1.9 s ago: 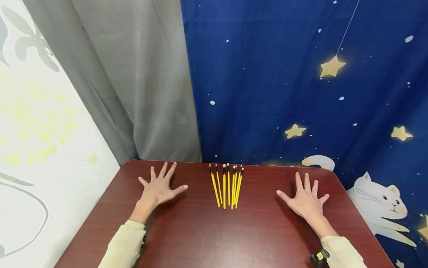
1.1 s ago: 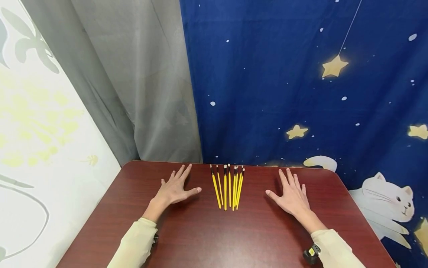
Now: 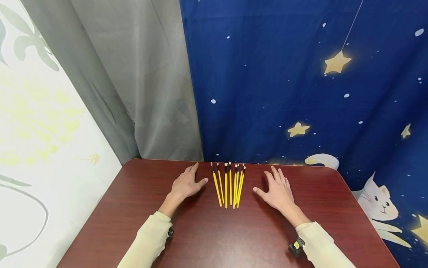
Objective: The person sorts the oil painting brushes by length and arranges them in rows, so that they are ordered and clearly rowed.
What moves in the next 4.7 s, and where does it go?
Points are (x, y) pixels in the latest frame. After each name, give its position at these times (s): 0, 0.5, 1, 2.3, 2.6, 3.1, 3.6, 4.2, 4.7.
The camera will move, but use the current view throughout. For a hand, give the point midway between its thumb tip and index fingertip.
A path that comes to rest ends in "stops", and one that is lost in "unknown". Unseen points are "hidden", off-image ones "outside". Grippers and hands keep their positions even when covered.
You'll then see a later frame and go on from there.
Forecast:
left hand: (198, 171) (204, 175) (208, 180) (211, 179) (210, 181) (211, 181) (211, 180) (212, 179) (208, 180)
right hand: (257, 180) (245, 181) (234, 182) (223, 183) stops

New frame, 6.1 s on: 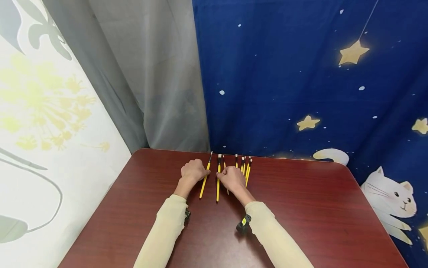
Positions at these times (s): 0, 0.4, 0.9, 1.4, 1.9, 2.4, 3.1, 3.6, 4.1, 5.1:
thick yellow paintbrush with wide bristles: (219, 178) (213, 176) (213, 174) (214, 173) (211, 176) (210, 174) (212, 174) (211, 175) (215, 178) (213, 180)
left hand: (202, 174) (200, 173) (201, 171) (202, 170) (202, 170) (201, 170) (201, 171) (201, 171) (202, 171) (212, 161)
right hand: (216, 178) (212, 177) (211, 175) (211, 173) (210, 174) (209, 174) (209, 174) (209, 175) (208, 175) (235, 168)

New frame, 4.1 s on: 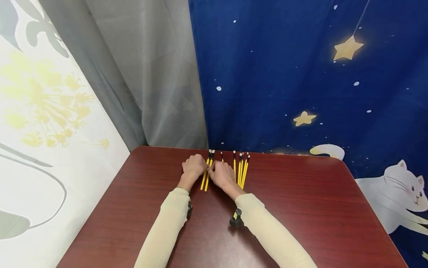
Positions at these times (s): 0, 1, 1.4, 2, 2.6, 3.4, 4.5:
left hand: (200, 167) (210, 157) (216, 157) (222, 161) (226, 164) (230, 164) (230, 165)
right hand: (206, 171) (233, 164) (239, 163) (241, 165) (236, 165) (238, 168) (235, 169)

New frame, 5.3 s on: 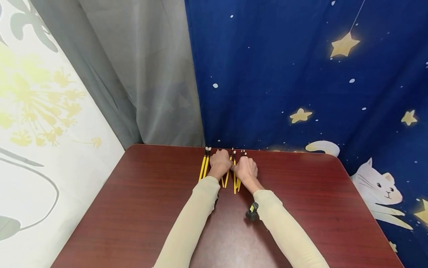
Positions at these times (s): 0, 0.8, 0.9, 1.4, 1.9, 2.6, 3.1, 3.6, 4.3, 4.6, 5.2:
long yellow flat paintbrush: (229, 168) (232, 168) (232, 169) (231, 174) (231, 194) (229, 216) (231, 226) stops
long yellow flat paintbrush: (235, 172) (237, 172) (237, 172) (239, 180) (243, 200) (245, 219) (243, 225) stops
left hand: (226, 164) (227, 164) (227, 166) (227, 170) (228, 189) (222, 211) (226, 220) (227, 220) (227, 220) (227, 219) (228, 212)
right hand: (233, 168) (235, 168) (234, 168) (236, 175) (241, 192) (242, 212) (240, 219) (240, 221) (240, 221) (241, 221) (245, 211)

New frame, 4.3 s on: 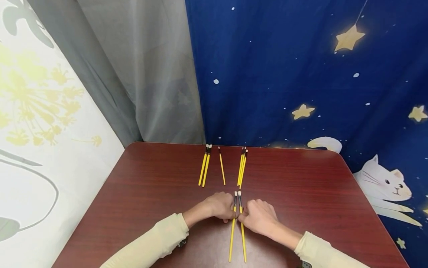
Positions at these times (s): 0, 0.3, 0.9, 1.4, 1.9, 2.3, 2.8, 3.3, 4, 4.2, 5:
thin yellow paintbrush with small tip: (222, 166) (222, 166) (222, 166) (222, 166) (222, 166) (222, 166) (222, 165) (223, 165) (225, 165) (225, 164) (236, 165)
left hand: (229, 219) (228, 218) (229, 211) (221, 191) (218, 170) (219, 167) (219, 168) (220, 165) (220, 164) (221, 165) (230, 165)
right hand: (241, 220) (242, 219) (246, 210) (251, 207) (247, 195) (247, 181) (246, 171) (245, 166) (247, 164) (248, 164) (244, 165)

